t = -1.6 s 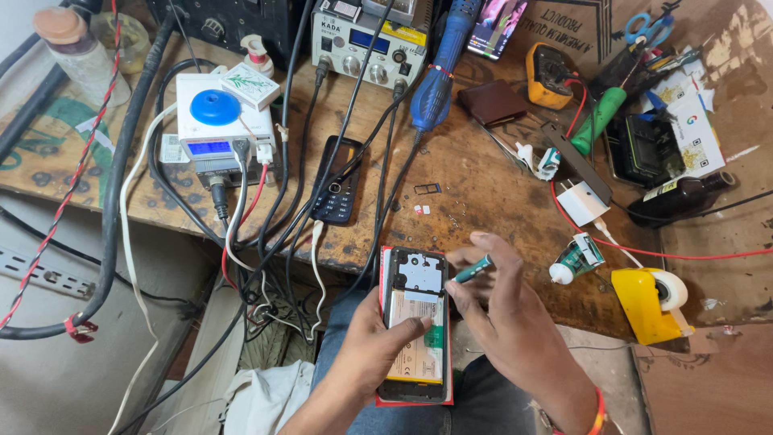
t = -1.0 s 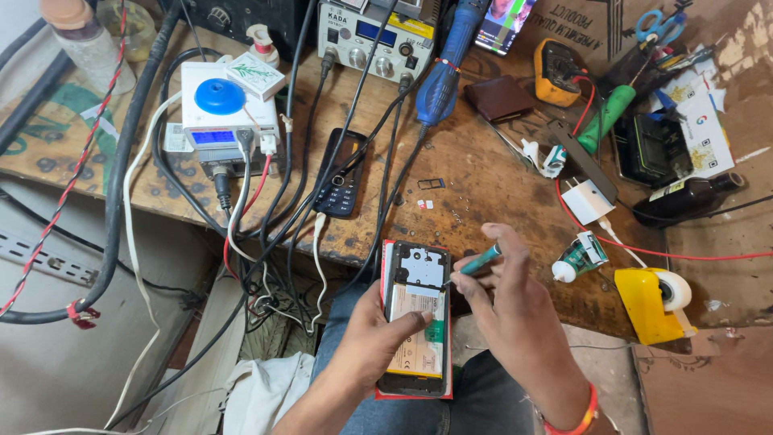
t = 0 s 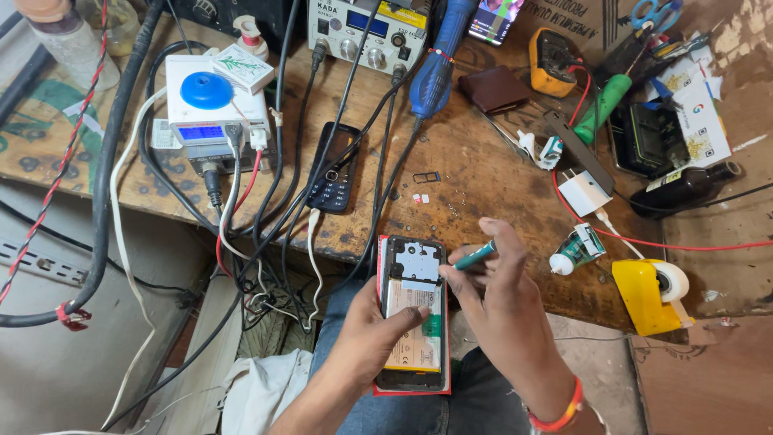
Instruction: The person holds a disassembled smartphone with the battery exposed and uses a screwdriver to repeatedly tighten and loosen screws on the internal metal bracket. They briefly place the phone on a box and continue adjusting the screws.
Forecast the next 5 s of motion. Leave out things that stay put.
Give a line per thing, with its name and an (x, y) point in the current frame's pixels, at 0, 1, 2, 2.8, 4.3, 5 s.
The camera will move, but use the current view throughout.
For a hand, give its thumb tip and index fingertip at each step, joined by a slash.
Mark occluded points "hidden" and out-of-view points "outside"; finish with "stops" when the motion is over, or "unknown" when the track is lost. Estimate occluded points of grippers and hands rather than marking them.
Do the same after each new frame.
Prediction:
teal precision screwdriver: (467, 260) (527, 217) (519, 220) (501, 240) (471, 236) (471, 236)
right hand: (452, 272)/(489, 222) (504, 218)/(578, 196) (499, 220)/(583, 198) (484, 241)/(560, 213) (453, 244)/(486, 215) (456, 238)/(471, 210)

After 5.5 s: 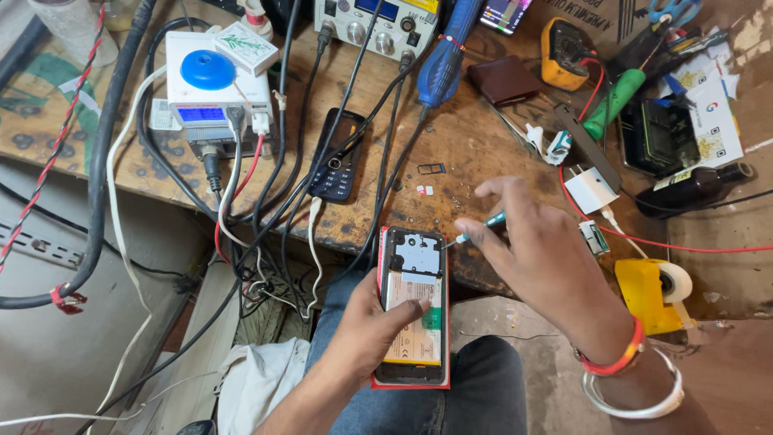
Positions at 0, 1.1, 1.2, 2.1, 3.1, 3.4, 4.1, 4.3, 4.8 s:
teal precision screwdriver: (481, 227) (458, 230) (462, 235) (490, 226) (505, 195) (490, 225) (447, 245) (447, 246) (410, 253)
right hand: (464, 229)/(486, 190) (448, 253)/(486, 207) (452, 251)/(494, 208) (463, 249)/(542, 193) (479, 204)/(562, 172) (459, 239)/(552, 200) (420, 264)/(504, 219) (422, 264)/(505, 219) (406, 274)/(446, 231)

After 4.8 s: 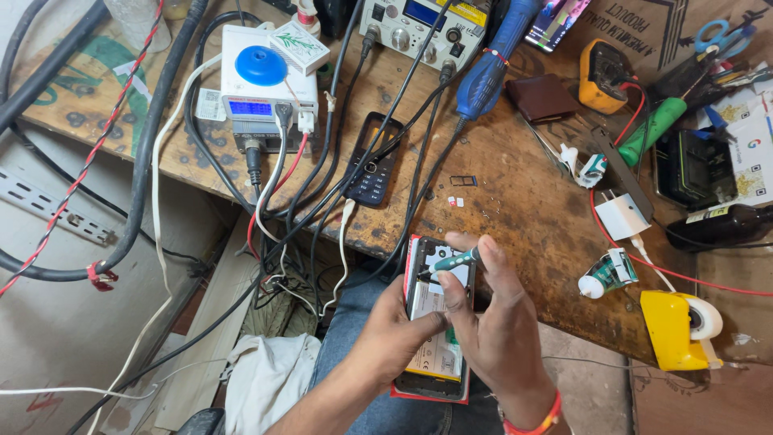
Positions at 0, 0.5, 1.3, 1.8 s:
right hand: (442, 283)/(492, 244) (442, 268)/(481, 236) (430, 275)/(477, 219) (428, 279)/(470, 225)

